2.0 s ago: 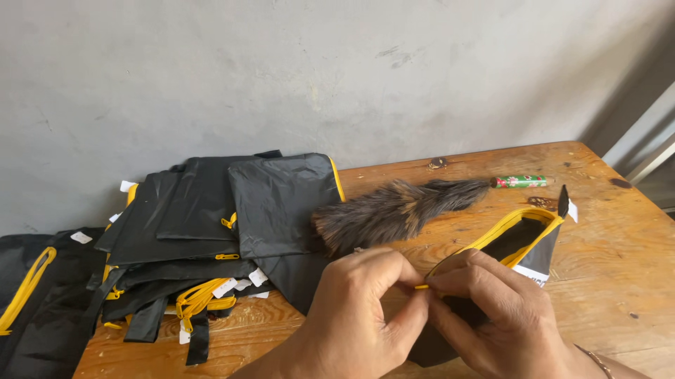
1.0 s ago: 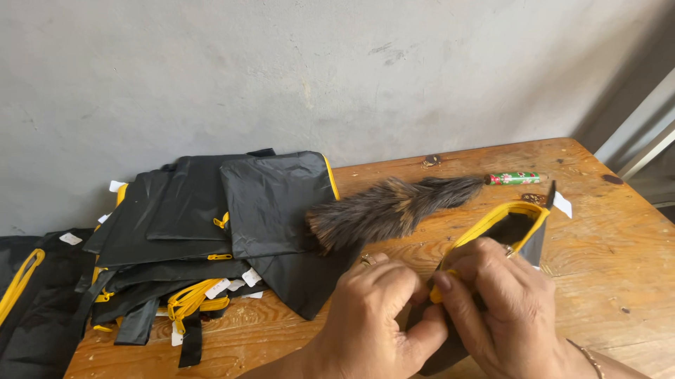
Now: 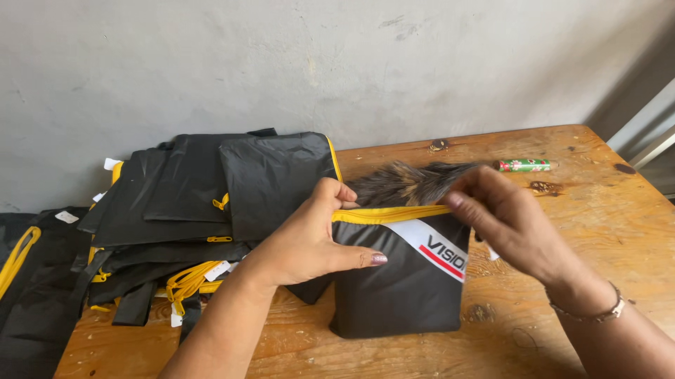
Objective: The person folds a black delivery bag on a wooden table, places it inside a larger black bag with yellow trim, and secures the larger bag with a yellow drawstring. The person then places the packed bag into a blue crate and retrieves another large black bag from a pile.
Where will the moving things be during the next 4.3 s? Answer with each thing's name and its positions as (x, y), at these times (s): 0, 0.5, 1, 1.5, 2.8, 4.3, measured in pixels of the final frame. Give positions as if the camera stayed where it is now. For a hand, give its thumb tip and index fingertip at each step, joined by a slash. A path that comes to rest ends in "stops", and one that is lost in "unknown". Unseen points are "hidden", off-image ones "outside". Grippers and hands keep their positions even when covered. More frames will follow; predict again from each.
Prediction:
black pouch with yellow zipper and VISION label: (401, 274) (438, 342) (441, 344) (435, 338) (430, 340) (425, 339)
left hand: (377, 253)/(356, 206) (395, 284)/(386, 260) (436, 347)/(422, 274) (441, 355)/(421, 280) (450, 346)/(422, 282) (445, 354)/(417, 281)
right hand: (449, 203)/(455, 206) (434, 254)/(437, 249) (426, 317)/(416, 257) (430, 318)/(420, 256) (420, 363)/(444, 292) (411, 349)/(419, 276)

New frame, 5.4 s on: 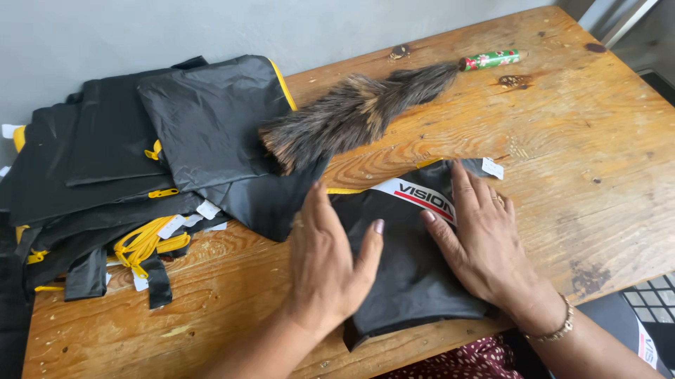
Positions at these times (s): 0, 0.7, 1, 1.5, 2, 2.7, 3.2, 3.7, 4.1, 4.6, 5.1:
black pouch with yellow zipper and VISION label: (409, 253) (429, 188) (405, 221) (390, 225) (390, 223) (390, 221) (403, 248) (386, 244) (389, 240) (389, 235) (406, 199)
left hand: (379, 228)/(323, 186) (372, 231)/(344, 192) (343, 279)/(368, 260) (358, 295)/(359, 279) (406, 286)/(380, 212) (410, 277)/(387, 206) (394, 237)/(388, 189) (383, 241)/(359, 185) (420, 229)/(378, 175) (365, 248)/(314, 206) (345, 219)/(325, 158)
right hand: (427, 219)/(456, 165) (468, 215)/(498, 120) (481, 270)/(472, 221) (436, 300)/(446, 236) (384, 339)/(382, 238) (359, 268)/(364, 191) (418, 239)/(433, 171) (400, 261)/(401, 197) (396, 264)/(393, 201) (430, 241)/(446, 186) (443, 228)/(439, 157)

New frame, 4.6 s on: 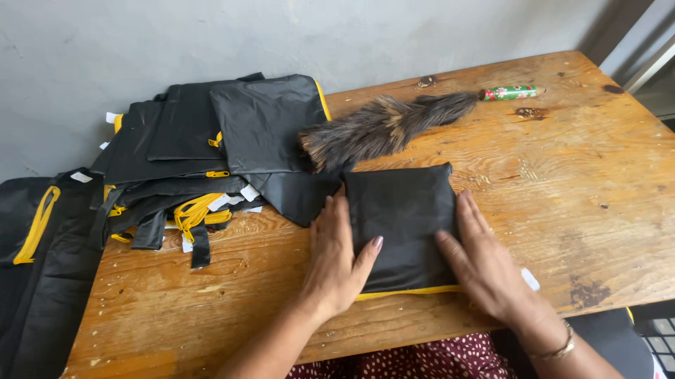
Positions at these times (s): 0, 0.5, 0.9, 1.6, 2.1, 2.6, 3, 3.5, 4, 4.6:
black pouch with yellow zipper and VISION label: (401, 230) (415, 186) (426, 193) (405, 235) (407, 233) (403, 237) (408, 233) (540, 283) outside outside
left hand: (378, 237)/(338, 198) (363, 192)/(352, 146) (372, 230)/(356, 180) (408, 244)/(390, 192) (419, 255)/(397, 197) (388, 226)/(328, 203) (390, 228)/(339, 210) (517, 301)/(459, 229) outside/(644, 299) outside
right hand: (436, 238)/(456, 192) (445, 216)/(449, 160) (445, 224)/(458, 174) (392, 269)/(409, 201) (388, 267)/(400, 200) (429, 212)/(458, 170) (425, 214)/(448, 180) (595, 322)/(649, 228) outside outside

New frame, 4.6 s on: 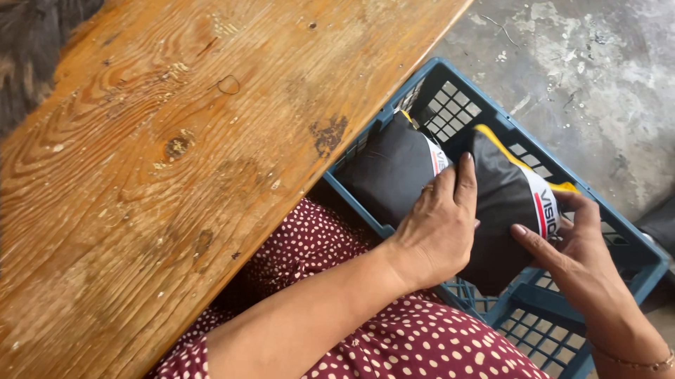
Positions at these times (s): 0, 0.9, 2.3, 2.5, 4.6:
black pouch with yellow zipper and VISION label: (504, 211) (474, 246) (485, 255) (486, 254) hidden
left hand: (478, 219)/(470, 156) (467, 280)/(464, 251) (449, 255)/(461, 222) (441, 265)/(457, 227) outside
right hand: (519, 229)/(547, 196) (486, 262)/(510, 247) (451, 263)/(453, 222) (448, 265)/(444, 228) unknown

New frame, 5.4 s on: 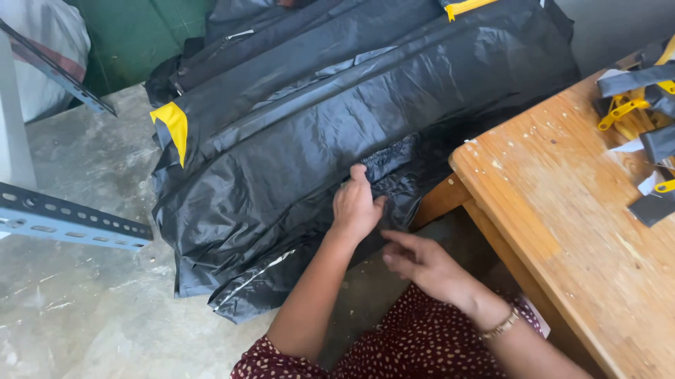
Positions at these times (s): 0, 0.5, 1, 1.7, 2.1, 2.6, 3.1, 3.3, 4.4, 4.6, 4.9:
large black plastic bag: (353, 153) (348, 140) (350, 127) (360, 139) (349, 138) (358, 149) (364, 147) (365, 144) (371, 125) (398, 105) (406, 109)
left hand: (385, 199)/(362, 171) (344, 194)/(336, 156) (358, 168)/(324, 113) (312, 112)/(301, 113) (285, 101)/(274, 95) (317, 125)/(297, 113) (319, 124)/(299, 113) (322, 129)/(302, 117) (314, 132)/(296, 123) (309, 123)/(287, 115) (277, 131)/(259, 120)
right hand: (387, 258)/(381, 234) (366, 209)/(357, 199) (356, 197)/(357, 190) (366, 209)/(375, 218) (351, 194)/(375, 185) (378, 228)/(415, 206) (360, 203)/(374, 203) (352, 194)/(372, 193) (353, 192)/(353, 181) (357, 199)/(352, 181) (340, 222)/(339, 202)

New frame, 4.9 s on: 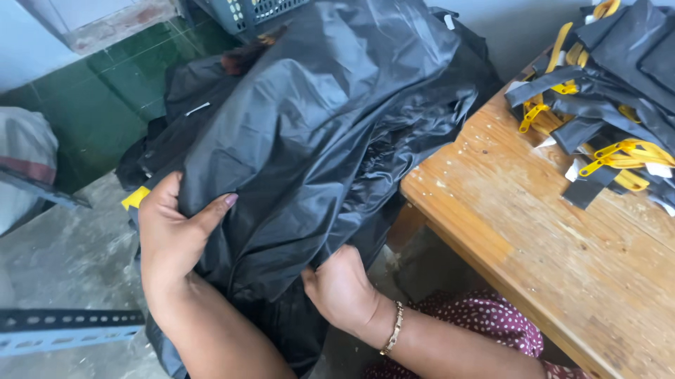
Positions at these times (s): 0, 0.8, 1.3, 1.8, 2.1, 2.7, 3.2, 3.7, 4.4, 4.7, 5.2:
large black plastic bag: (306, 179) (472, 205) (654, 274) outside outside outside outside outside outside outside outside
left hand: (231, 196)/(212, 190) (381, 180)/(342, 173) (619, 231)/(586, 199) outside outside outside outside outside outside outside outside
right hand: (308, 264)/(304, 247) (416, 291)/(423, 271) (544, 342)/(557, 327) outside outside outside outside outside outside outside outside

